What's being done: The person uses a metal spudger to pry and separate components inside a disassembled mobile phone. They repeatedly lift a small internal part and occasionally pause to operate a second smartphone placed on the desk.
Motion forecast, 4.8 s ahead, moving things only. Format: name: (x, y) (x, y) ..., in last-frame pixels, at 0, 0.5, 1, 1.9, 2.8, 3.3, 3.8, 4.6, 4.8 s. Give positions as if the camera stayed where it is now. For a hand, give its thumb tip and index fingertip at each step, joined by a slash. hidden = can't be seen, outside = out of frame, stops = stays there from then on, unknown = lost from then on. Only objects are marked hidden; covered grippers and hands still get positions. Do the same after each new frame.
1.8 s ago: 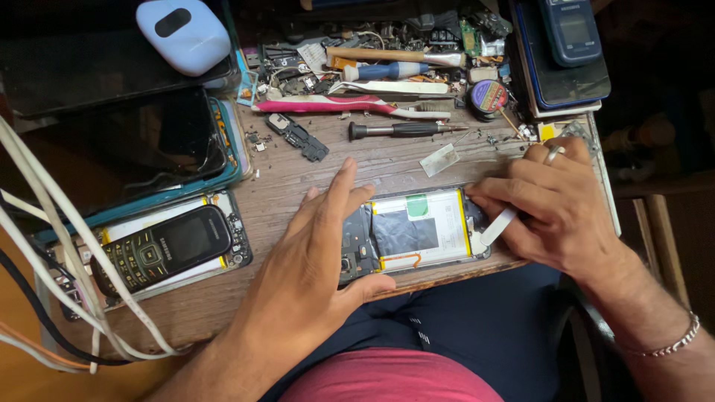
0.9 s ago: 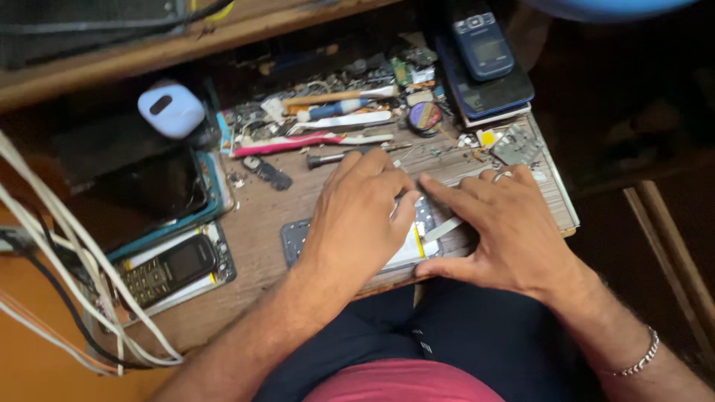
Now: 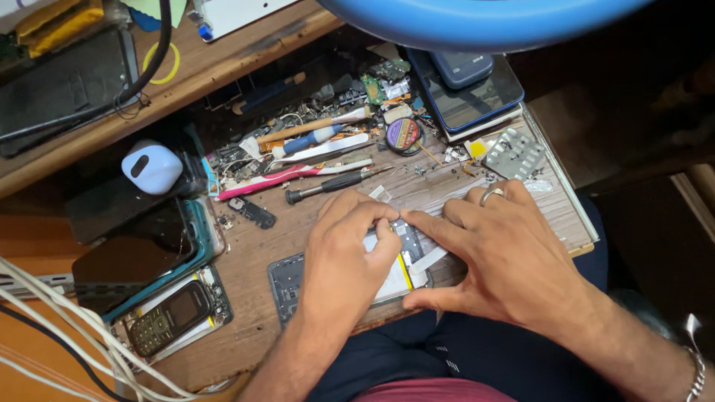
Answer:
flat metal spudger tool: (442, 251) (443, 249) (441, 248) (444, 247) (441, 246) (443, 245) (441, 245) (470, 228) (471, 222)
left hand: (386, 225)/(389, 214) (391, 222)/(385, 217) (390, 227)/(383, 217) (384, 227)/(385, 217) (383, 226)/(374, 220) (380, 220)/(363, 217) (384, 220)/(376, 219) (375, 228)/(372, 218) (378, 223)/(378, 216)
right hand: (410, 310)/(403, 208) (408, 312)/(403, 208) (408, 311)/(401, 208) (409, 310)/(407, 214) (405, 309)/(404, 211) (405, 308)/(404, 212) (403, 307)/(400, 213) (439, 257)/(442, 221) (476, 260)/(470, 223)

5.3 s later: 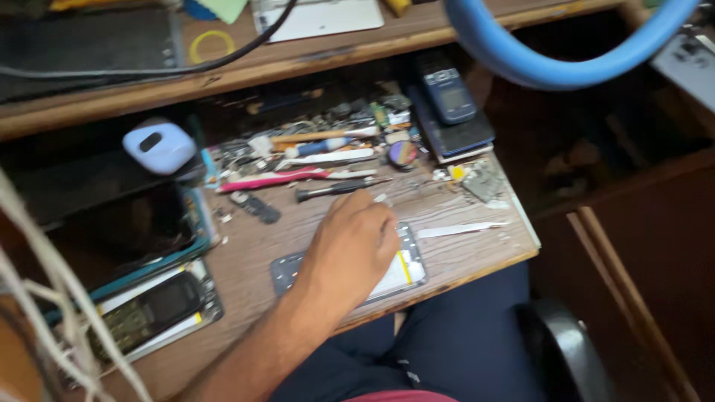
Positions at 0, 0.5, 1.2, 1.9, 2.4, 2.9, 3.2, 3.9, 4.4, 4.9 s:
smartphone in clear case: hidden hidden (642, 271) (663, 243) (654, 246) (633, 261) (636, 261) (633, 250) (650, 233) (645, 245)
left hand: (392, 224)/(389, 224) (394, 225)/(392, 227) (384, 222)/(388, 221) (386, 225)/(393, 219) (386, 218)/(397, 212) (392, 223)/(395, 217) (381, 222)/(393, 216) (380, 224)/(394, 216) (399, 220)/(400, 213) (398, 219)/(401, 210)
right hand: outside/(710, 275) outside/(704, 279) (661, 292)/(618, 238) (614, 306)/(633, 232) (674, 278)/(611, 240) (657, 283)/(600, 244) (629, 288)/(628, 240) (698, 281)/(611, 241) (579, 293)/(611, 233) (596, 263)/(585, 243)

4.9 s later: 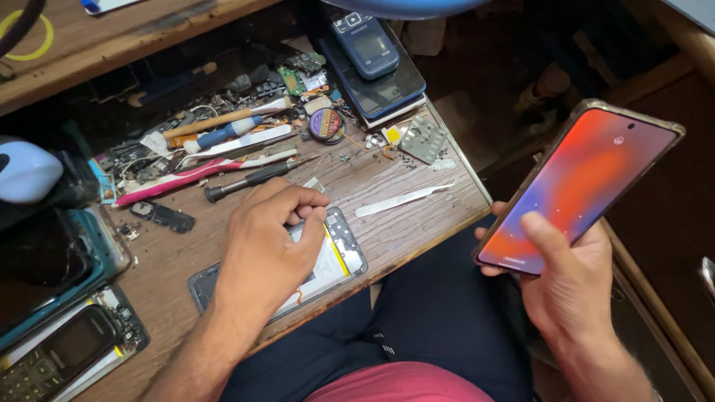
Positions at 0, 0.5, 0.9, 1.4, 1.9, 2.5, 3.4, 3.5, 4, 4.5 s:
smartphone in clear case: (577, 188) (561, 185) (525, 177) (575, 187) (603, 153) (644, 139) (636, 147) (632, 149) (567, 185) (567, 179)
left hand: (320, 215)/(322, 204) (316, 218)/(319, 210) (301, 219)/(310, 210) (303, 219)/(312, 211) (308, 220)/(314, 211) (321, 217)/(329, 206) (325, 219)/(332, 206) (325, 218)/(332, 204) stops
right hand: (531, 217)/(521, 196) (570, 216)/(539, 177) (505, 248)/(507, 181) (613, 202)/(558, 164) (564, 210)/(596, 144) (593, 196)/(605, 133) (624, 187)/(603, 135) (653, 182)/(602, 133) (636, 161)/(549, 164) (588, 181)/(549, 160)

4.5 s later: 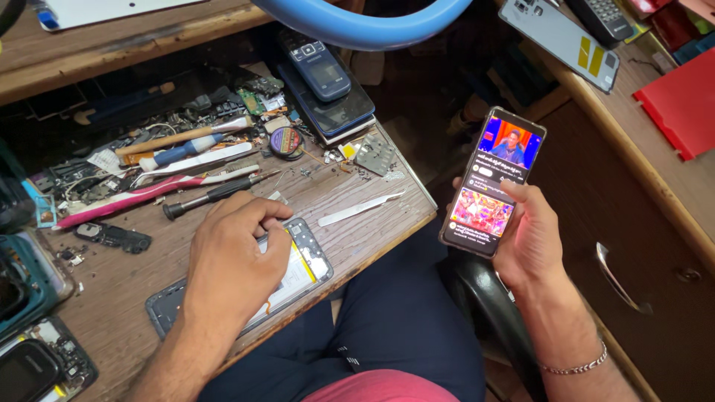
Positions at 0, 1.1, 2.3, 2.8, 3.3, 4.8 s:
smartphone in clear case: (493, 182) (499, 190) (496, 221) (539, 258) (677, 149) hidden
left hand: (275, 226)/(283, 216) (278, 227)/(285, 217) (299, 233)/(306, 218) (470, 261)/(497, 251) (636, 73)/(626, 93) (412, 294)/(402, 269)
right hand: (509, 182)/(477, 167) (555, 166)/(489, 169) (579, 203)/(484, 195) unknown

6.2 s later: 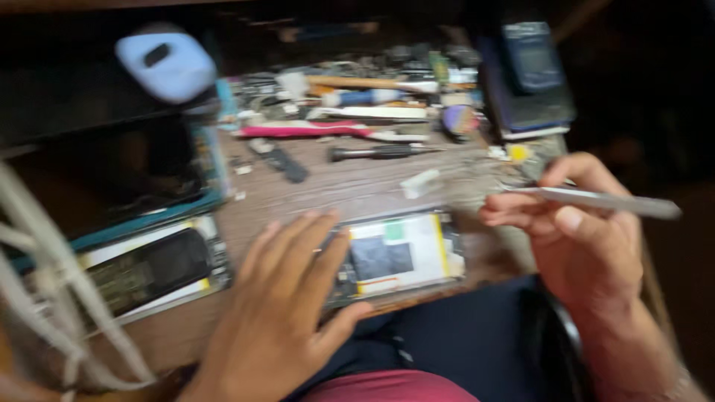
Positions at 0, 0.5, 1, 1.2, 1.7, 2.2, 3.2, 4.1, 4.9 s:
flat metal spudger tool: (592, 200) (513, 206) (515, 196) (511, 196) (519, 190) (512, 197) (507, 196) (519, 189) (546, 212)
left hand: (358, 314)/(334, 236) (353, 323)/(326, 227) (350, 318)/(322, 223) (349, 317)/(324, 221) (351, 310)/(321, 216) stops
right hand: (547, 202)/(535, 180) (463, 208)/(467, 192) (463, 204)/(462, 200) (460, 202)/(460, 198) (465, 201)/(466, 196) (456, 204)/(458, 198) (452, 204)/(454, 201) (465, 200)/(468, 194) (491, 198)/(484, 185)

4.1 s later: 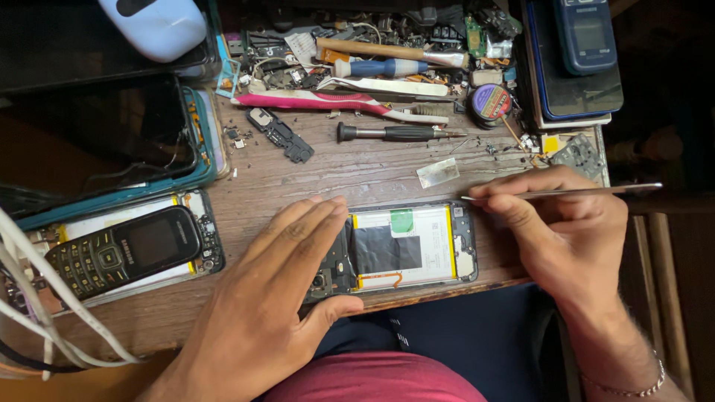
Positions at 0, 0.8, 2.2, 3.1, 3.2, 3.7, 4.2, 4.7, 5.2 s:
flat metal spudger tool: (562, 192) (597, 224) (581, 222) (551, 212) (555, 205) (547, 209) (546, 199) (580, 224) (500, 240)
left hand: (360, 310)/(334, 206) (359, 311)/(333, 207) (357, 311)/(334, 209) (360, 310)/(334, 199) (361, 310)/(333, 198) (362, 310)/(335, 198) (360, 310)/(334, 198) (369, 302)/(365, 229) (452, 226)/(457, 206)
right hand: (495, 197)/(498, 191) (528, 199)/(522, 184) (530, 206)/(513, 199) (494, 203)/(499, 189) (498, 201)/(503, 193) (492, 203)/(498, 200) (491, 200)/(500, 195) (531, 213)/(513, 203) (481, 254)/(477, 208)

